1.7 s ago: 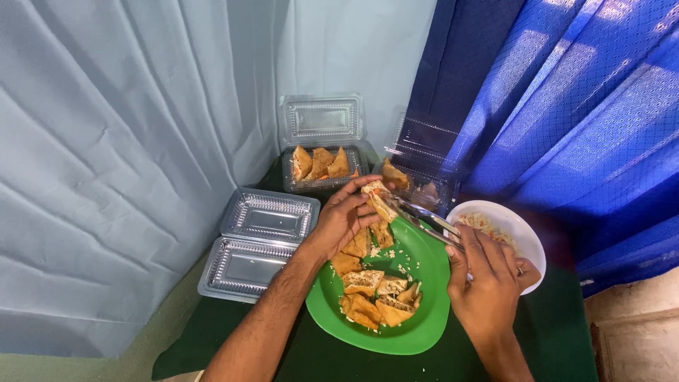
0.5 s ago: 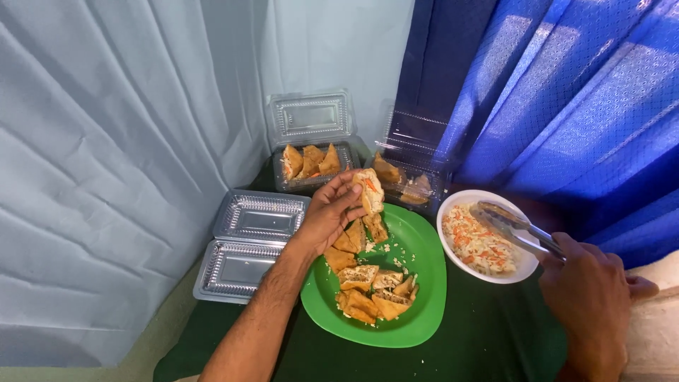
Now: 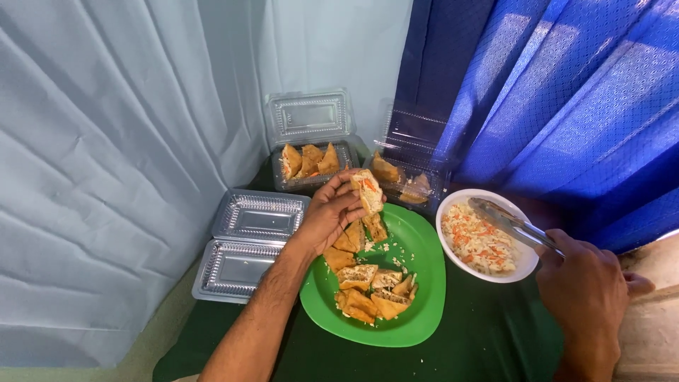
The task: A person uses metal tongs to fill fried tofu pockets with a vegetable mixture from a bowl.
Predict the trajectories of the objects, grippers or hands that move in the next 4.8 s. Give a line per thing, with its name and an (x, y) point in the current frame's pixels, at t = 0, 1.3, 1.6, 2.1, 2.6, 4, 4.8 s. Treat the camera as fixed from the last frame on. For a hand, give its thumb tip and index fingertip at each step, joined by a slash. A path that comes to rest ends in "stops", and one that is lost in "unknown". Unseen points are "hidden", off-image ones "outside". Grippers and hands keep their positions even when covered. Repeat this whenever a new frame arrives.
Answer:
metal tongs: (520, 230) (427, 221) (433, 216) (428, 220) (434, 220) (428, 221) (431, 234)
left hand: (358, 194)/(361, 174) (375, 211)/(378, 182) (371, 207)/(376, 181) (373, 205)/(377, 179) (369, 203)/(373, 177) (372, 208)/(378, 178) (351, 191)/(353, 164)
right hand: (549, 252)/(545, 234) (449, 245)/(455, 221) (457, 246)/(462, 221) (446, 244)/(451, 222) (457, 247)/(460, 224) (448, 243)/(453, 223) (458, 260)/(448, 234)

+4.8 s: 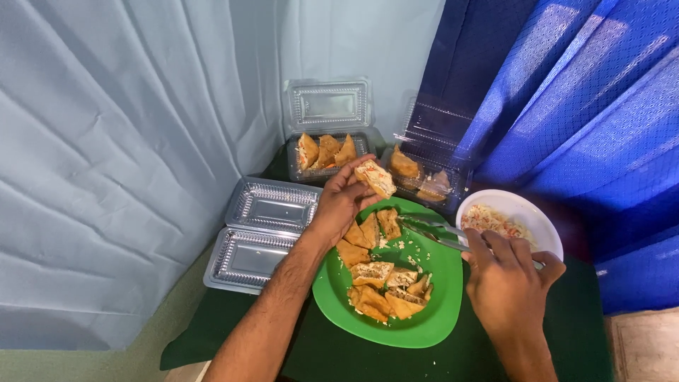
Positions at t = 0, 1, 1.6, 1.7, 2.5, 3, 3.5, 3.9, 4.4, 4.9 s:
metal tongs: (450, 235) (455, 223) (456, 222) (458, 222) (545, 256) (539, 248) (547, 231) (546, 243) (545, 235) (476, 221)
fried tofu pocket: (375, 178) (397, 200) (395, 197) (393, 194) (386, 185) (385, 186) (388, 187) (388, 187) (388, 188) (393, 192)
left hand: (369, 185)/(373, 157) (388, 202)/(400, 175) (385, 198)/(398, 172) (385, 197)/(396, 172) (377, 188)/(382, 163) (376, 187)/(383, 164) (378, 189)/(385, 165) (377, 190)/(385, 166) (378, 191)/(387, 165) (387, 195)/(392, 171)
right hand: (477, 262)/(469, 235) (489, 250)/(472, 223) (485, 248)/(473, 221) (480, 246)/(476, 220) (574, 277)/(572, 252) (560, 265)/(555, 242) (569, 256)/(576, 229) (566, 262)/(567, 240) (575, 257)/(569, 235) (511, 248)/(505, 224)

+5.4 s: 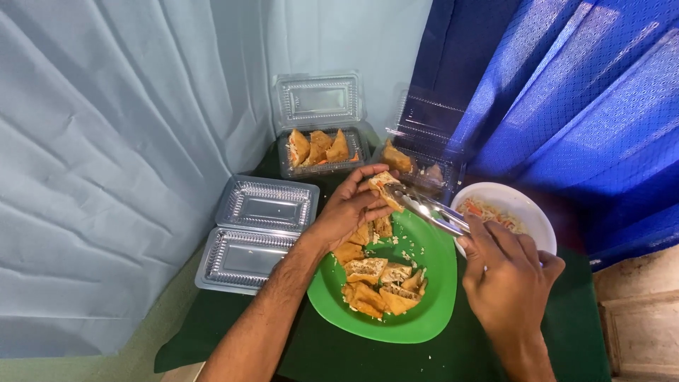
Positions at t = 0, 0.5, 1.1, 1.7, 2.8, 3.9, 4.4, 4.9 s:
metal tongs: (441, 215) (453, 214) (495, 207) (533, 237) (441, 214) (446, 212) (443, 216) (448, 209)
right hand: (468, 244)/(468, 218) (476, 239)/(477, 215) (517, 231)/(524, 207) (565, 259)/(559, 239) (469, 241)/(472, 217) (471, 237)/(474, 211) (465, 239)/(468, 221) (472, 232)/(478, 213)

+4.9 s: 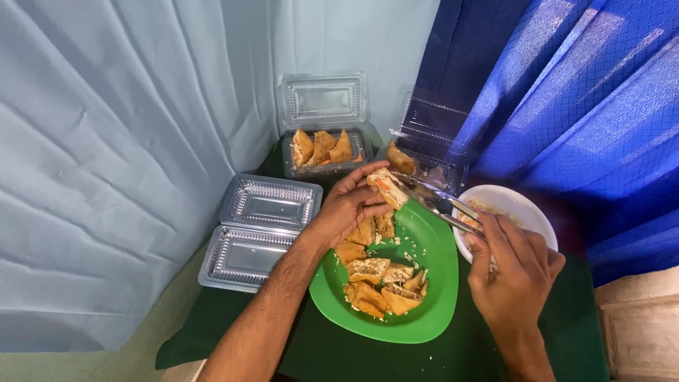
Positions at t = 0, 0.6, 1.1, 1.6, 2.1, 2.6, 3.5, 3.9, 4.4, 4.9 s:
metal tongs: (451, 210) (447, 211) (452, 210) (446, 214) (439, 215) (484, 196) (537, 231) (526, 218) (476, 222) (457, 225)
fried tofu pocket: (387, 188) (385, 186) (371, 175) (376, 187) (378, 190) (380, 187) (386, 186) (389, 192) (388, 198) (397, 202)
left hand: (377, 191)/(387, 164) (376, 187)/(385, 163) (358, 176)/(367, 161) (383, 219)/(382, 163) (386, 218)/(388, 167) (382, 209)/(385, 163) (376, 187)/(384, 160) (380, 193)/(389, 167) (384, 197)/(390, 184) (386, 197)/(387, 188)
right hand: (474, 232)/(481, 214) (474, 234)/(474, 216) (461, 231)/(476, 209) (468, 233)/(469, 216) (461, 231)/(461, 218) (502, 229)/(512, 201) (569, 248)/(566, 231) (569, 245)/(565, 226) (513, 248)/(512, 225) (483, 255)/(489, 230)

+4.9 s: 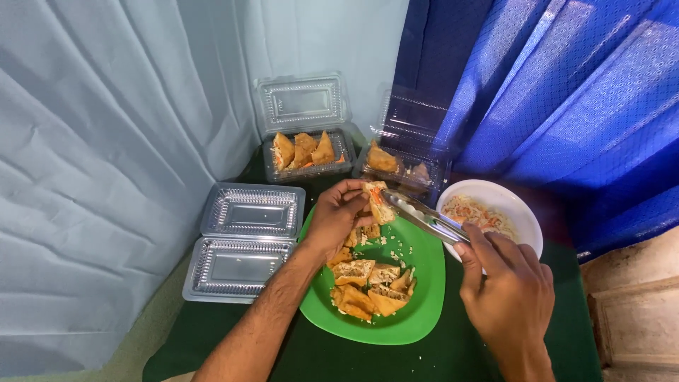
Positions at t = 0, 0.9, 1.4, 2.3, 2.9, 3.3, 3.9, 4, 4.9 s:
metal tongs: (437, 223) (431, 220) (438, 207) (506, 246) (468, 219) (439, 219) (444, 223) (443, 222) (444, 215)
fried tofu pocket: (379, 202) (380, 199) (372, 191) (367, 186) (380, 195) (382, 198) (381, 196) (381, 196) (386, 201)
left hand: (367, 198)/(369, 188) (366, 195)/(369, 184) (358, 191)/(367, 180) (357, 191)/(362, 174) (371, 201)/(376, 177) (376, 205)/(383, 178) stops
right hand: (464, 251)/(469, 226) (452, 248)/(458, 224) (475, 243)/(482, 218) (533, 262)/(539, 251) (522, 250)/(522, 233) (471, 246)/(475, 224) (472, 247)/(482, 229) (473, 246)/(483, 228) (474, 240)/(482, 225)

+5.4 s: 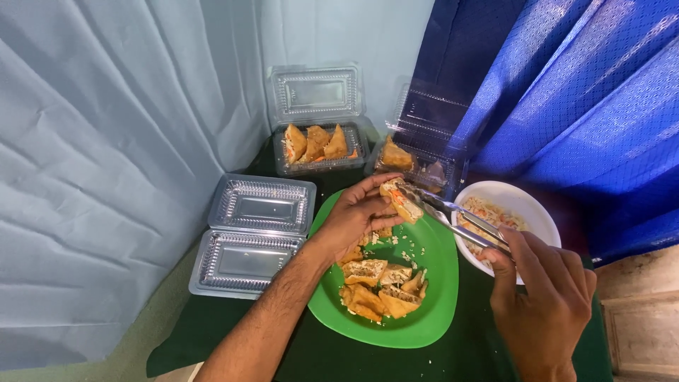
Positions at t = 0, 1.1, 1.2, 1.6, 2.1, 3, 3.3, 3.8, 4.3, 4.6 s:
fried tofu pocket: (401, 199) (395, 190) (394, 188) (392, 188) (391, 189) (392, 189) stops
left hand: (391, 205)/(401, 176) (382, 194)/(389, 169) (380, 192)/(386, 167) (379, 190)/(387, 166) (379, 191)/(388, 167) (382, 192)/(390, 165) (380, 191)/(387, 167) (382, 193)/(391, 166) stops
right hand: (491, 247)/(504, 233) (502, 244)/(514, 225) (502, 248)/(518, 227) (486, 249)/(500, 232) (483, 247)/(495, 230) (483, 247)/(494, 232) (490, 249)/(505, 235) (484, 247)/(494, 232) (480, 247)/(489, 232) (488, 246)/(500, 231)

